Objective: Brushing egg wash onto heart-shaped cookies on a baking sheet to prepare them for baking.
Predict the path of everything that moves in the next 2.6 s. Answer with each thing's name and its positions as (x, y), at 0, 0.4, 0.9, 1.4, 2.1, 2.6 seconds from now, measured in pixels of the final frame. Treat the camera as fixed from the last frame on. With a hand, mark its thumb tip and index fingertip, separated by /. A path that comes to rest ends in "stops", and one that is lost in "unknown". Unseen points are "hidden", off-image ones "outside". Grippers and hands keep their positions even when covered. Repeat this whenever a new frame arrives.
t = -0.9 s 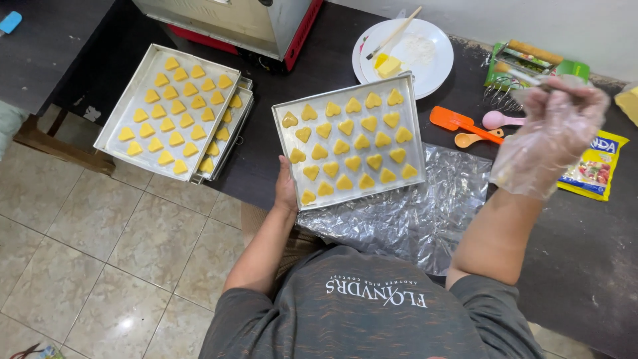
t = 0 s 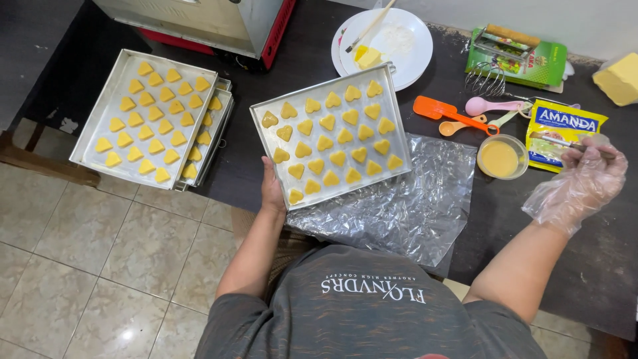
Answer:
thin egg wash brush: (572, 146) (559, 151) (549, 148) (545, 150) (548, 150) (550, 153)
right hand: (592, 147)/(602, 148) (580, 146)/(586, 147) (554, 145)/(564, 140) (549, 149)/(554, 143) (553, 149)/(555, 144) (549, 147)/(562, 150)

